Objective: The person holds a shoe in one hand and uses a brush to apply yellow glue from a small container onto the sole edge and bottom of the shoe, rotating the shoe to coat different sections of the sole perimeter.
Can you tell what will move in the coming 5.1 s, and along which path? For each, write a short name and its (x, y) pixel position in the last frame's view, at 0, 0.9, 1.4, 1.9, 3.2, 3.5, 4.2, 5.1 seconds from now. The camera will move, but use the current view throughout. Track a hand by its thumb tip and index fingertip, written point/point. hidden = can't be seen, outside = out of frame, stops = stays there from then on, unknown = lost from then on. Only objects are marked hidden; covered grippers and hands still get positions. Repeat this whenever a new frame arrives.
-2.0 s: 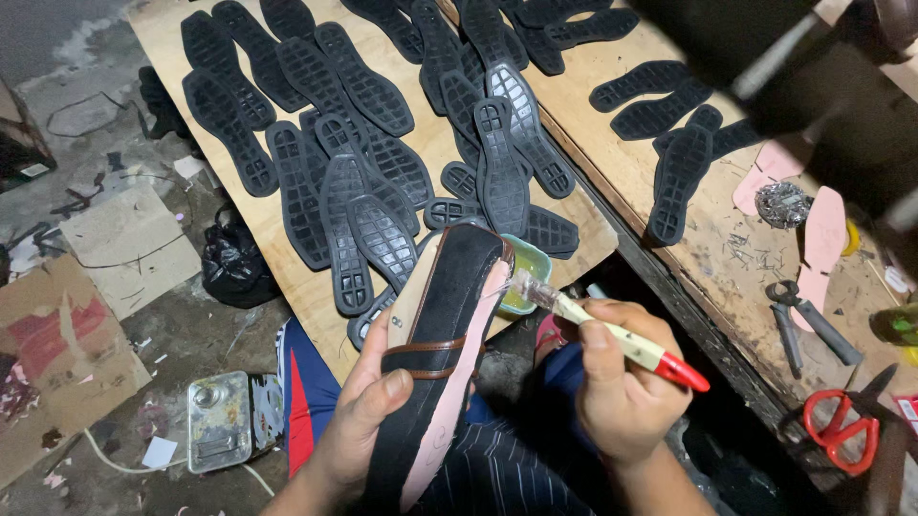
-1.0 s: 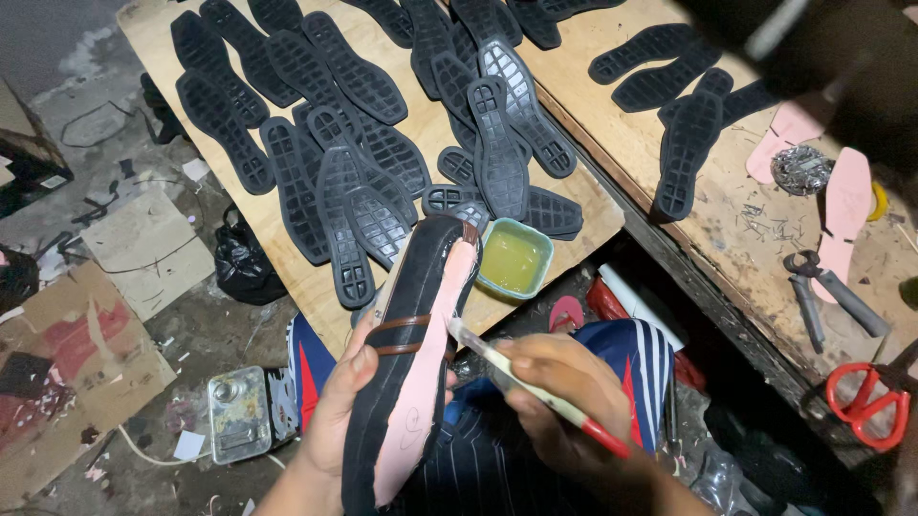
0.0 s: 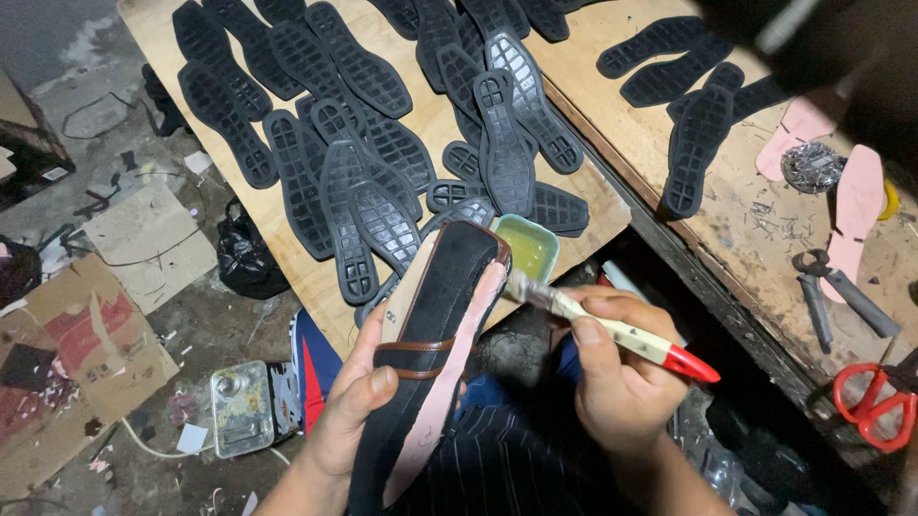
black leather shoe with brown trim on a last: (423, 365) (429, 351) (431, 350) (427, 352) (428, 355) (429, 351) stops
cream glue brush with red tip: (612, 330) (605, 332) (596, 333) (568, 357) (586, 340) (580, 347) (606, 334) (579, 350)
left hand: (387, 367)/(417, 296) (418, 391)/(408, 289) (420, 387)/(410, 290) (418, 371)/(412, 287) (425, 375)/(408, 289) stops
right hand: (586, 326)/(599, 307) (576, 328)/(593, 306) (566, 332)/(579, 311) (540, 358)/(549, 338) (553, 341)/(561, 318) (549, 347)/(558, 326) (577, 335)/(585, 314) (549, 355)/(555, 336)

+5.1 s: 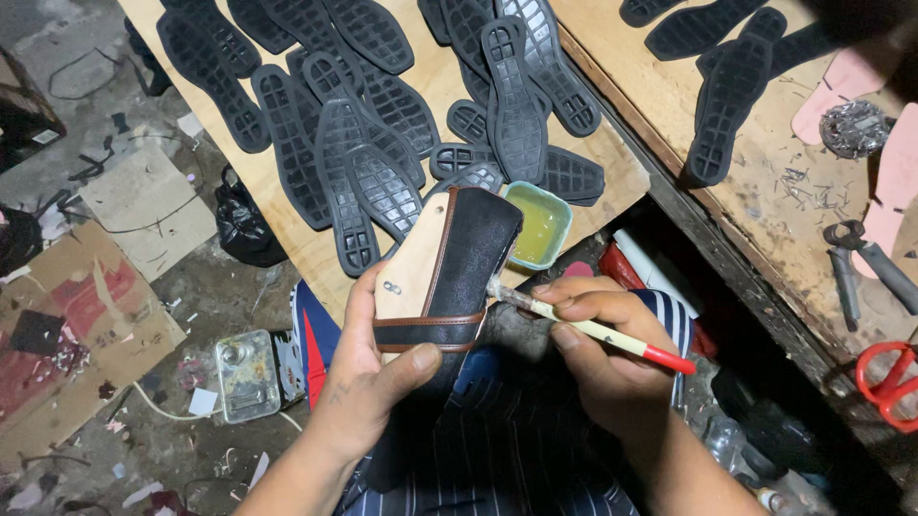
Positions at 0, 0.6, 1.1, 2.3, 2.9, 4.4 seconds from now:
black leather shoe with brown trim on a last: (436, 324) (436, 324) (436, 321) (443, 305) (450, 303) (454, 295)
cream glue brush with red tip: (591, 328) (606, 322) (597, 325) (600, 312) (610, 340) (599, 336)
left hand: (432, 351)/(414, 260) (435, 349)/(409, 260) (436, 345)/(408, 255) (442, 338)/(405, 241) (438, 319)/(427, 245) (445, 307)/(422, 244)
right hand: (559, 333)/(566, 313) (571, 324)/(582, 307) (563, 330)/(571, 314) (571, 319)/(576, 302) (569, 332)/(588, 313) (561, 337)/(572, 318)

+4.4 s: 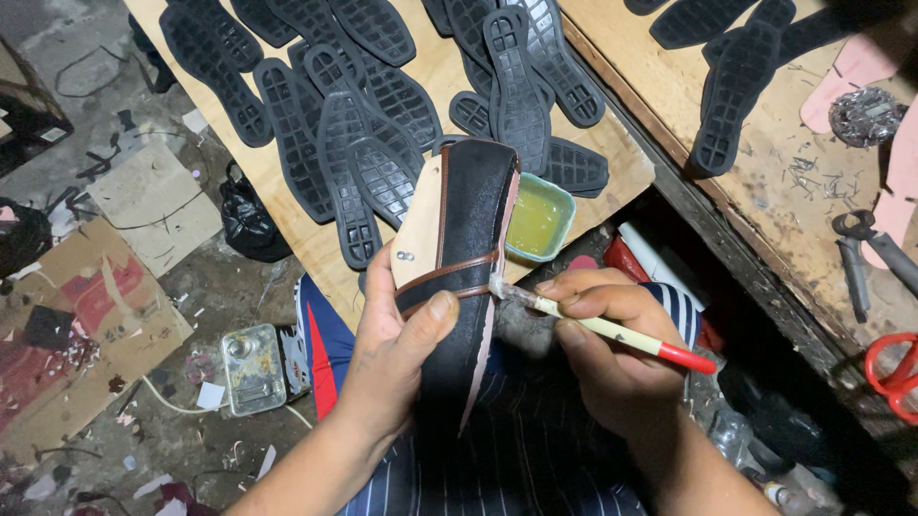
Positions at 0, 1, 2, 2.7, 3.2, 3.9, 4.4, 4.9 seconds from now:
black leather shoe with brown trim on a last: (456, 287) (454, 281) (451, 279) (454, 281) (457, 280) (451, 274) (442, 274) (423, 283)
cream glue brush with red tip: (602, 327) (608, 317) (603, 326) (589, 341) (593, 340) (579, 355) (575, 384) (554, 222)
left hand: (447, 298)/(424, 236) (444, 308)/(429, 231) (450, 304)/(424, 229) (444, 305)/(432, 237) (439, 295)/(423, 235) (440, 288)/(421, 235) (423, 277)/(410, 234) (372, 274)/(400, 240)
right hand: (564, 328)/(575, 309) (573, 321)/(576, 297) (560, 325)/(565, 312) (550, 325)/(562, 313) (552, 327)/(563, 312) (543, 341)/(549, 326) (542, 386)/(533, 370) (538, 229)/(544, 216)

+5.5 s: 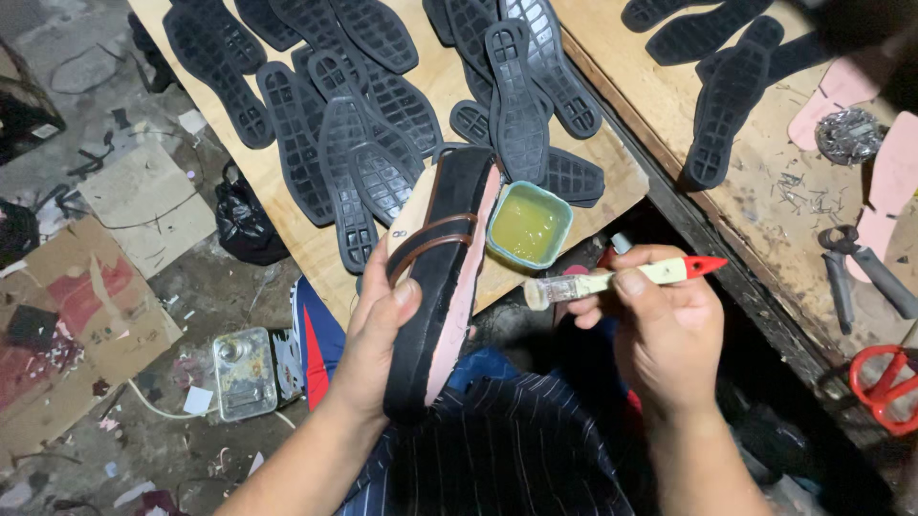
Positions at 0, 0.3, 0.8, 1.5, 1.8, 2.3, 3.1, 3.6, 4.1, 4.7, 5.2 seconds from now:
black leather shoe with brown trim on a last: (438, 281) (466, 272) (460, 271) (454, 267) (451, 268) (445, 276) (451, 272) (444, 272) (455, 275) (447, 275) (441, 274)
cream glue brush with red tip: (625, 280) (603, 306) (602, 329) (601, 317) (590, 332) (580, 371) (595, 340) (584, 394) (596, 316) (588, 351) (593, 394)
left hand: (409, 285)/(411, 225) (452, 293)/(425, 214) (438, 298)/(420, 205) (446, 296)/(409, 204) (441, 281)/(397, 218) (438, 276)/(418, 211) (449, 291)/(408, 215) (439, 273)/(414, 217) (450, 281)/(420, 220) (440, 270)/(413, 219) (437, 259)/(416, 223)
right hand: (628, 278)/(617, 265) (589, 307)/(596, 288) (584, 323)/(591, 302) (578, 318)/(586, 294) (565, 334)/(579, 312) (533, 370)/(546, 347) (540, 333)/(548, 308) (526, 378)/(537, 354) (545, 312)/(552, 286) (530, 349)/(540, 324) (528, 382)/(545, 357)

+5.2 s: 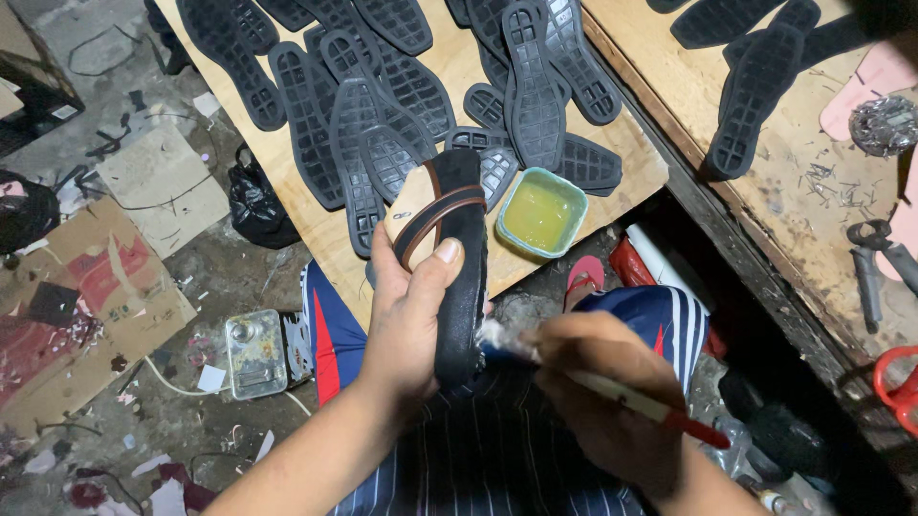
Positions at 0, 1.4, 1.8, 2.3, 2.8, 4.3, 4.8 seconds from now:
black leather shoe with brown trim on a last: (450, 261) (463, 275) (462, 305) (441, 305) (379, 299) (454, 267) (453, 265)
cream glue brush with red tip: (602, 387) (633, 289) (661, 221) (632, 233) (568, 210) (623, 354) (613, 343)
left hand: (447, 246)/(426, 208) (421, 257)/(419, 206) (414, 274)/(496, 275) (470, 365)/(487, 307) (403, 343)/(390, 281) (482, 302)/(456, 222) (475, 295)/(453, 220)
right hand: (537, 373)/(555, 348) (588, 283)/(595, 261) (658, 223)/(658, 182) (633, 233)/(633, 194) (547, 222)/(555, 211) (583, 345)/(598, 322) (573, 345)/(589, 320)

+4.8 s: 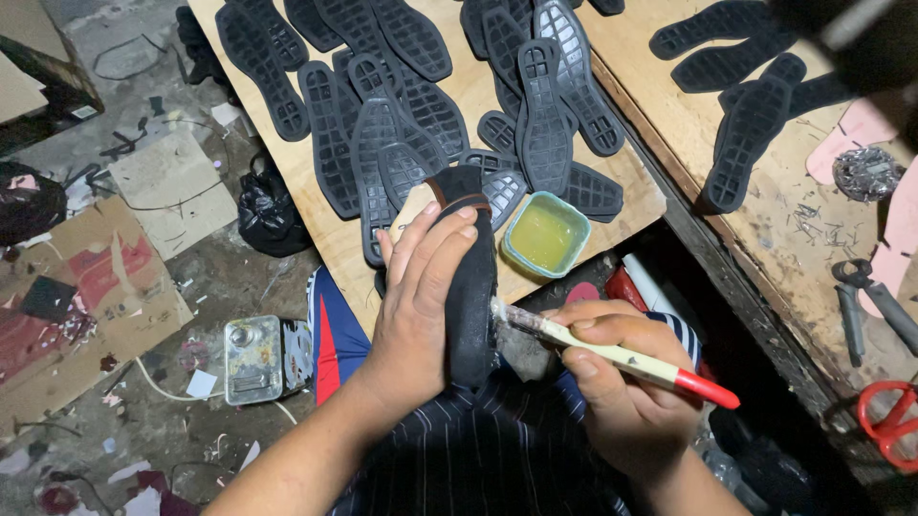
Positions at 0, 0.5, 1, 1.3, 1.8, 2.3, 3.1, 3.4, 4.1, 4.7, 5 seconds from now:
black leather shoe with brown trim on a last: (463, 275) (463, 275) (467, 277) (465, 274) (465, 276) (475, 308) (472, 308) (479, 312) (480, 312) stops
cream glue brush with red tip: (614, 355) (621, 384) (613, 365) (609, 378) (604, 394) (620, 384) (604, 414) (619, 390) (608, 392) (614, 392) (605, 372)
left hand: (482, 306)/(468, 232) (476, 310)/(462, 227) (476, 309)/(467, 228) (485, 316)/(462, 226) (492, 313)/(462, 220) (488, 341)/(469, 236) (486, 345)/(469, 245) (495, 357)/(472, 249) (500, 354)/(483, 259) (505, 363)/(492, 282) (504, 367)/(495, 280)
right hand: (575, 357)/(591, 332) (578, 375)/(595, 351) (571, 360)/(587, 338) (564, 370)/(581, 348) (558, 382)/(577, 360) (575, 375)/(594, 353) (551, 391)/(579, 377) (570, 374)/(594, 352) (560, 378)/(582, 357) (565, 372)/(586, 356) (561, 360)/(580, 341)

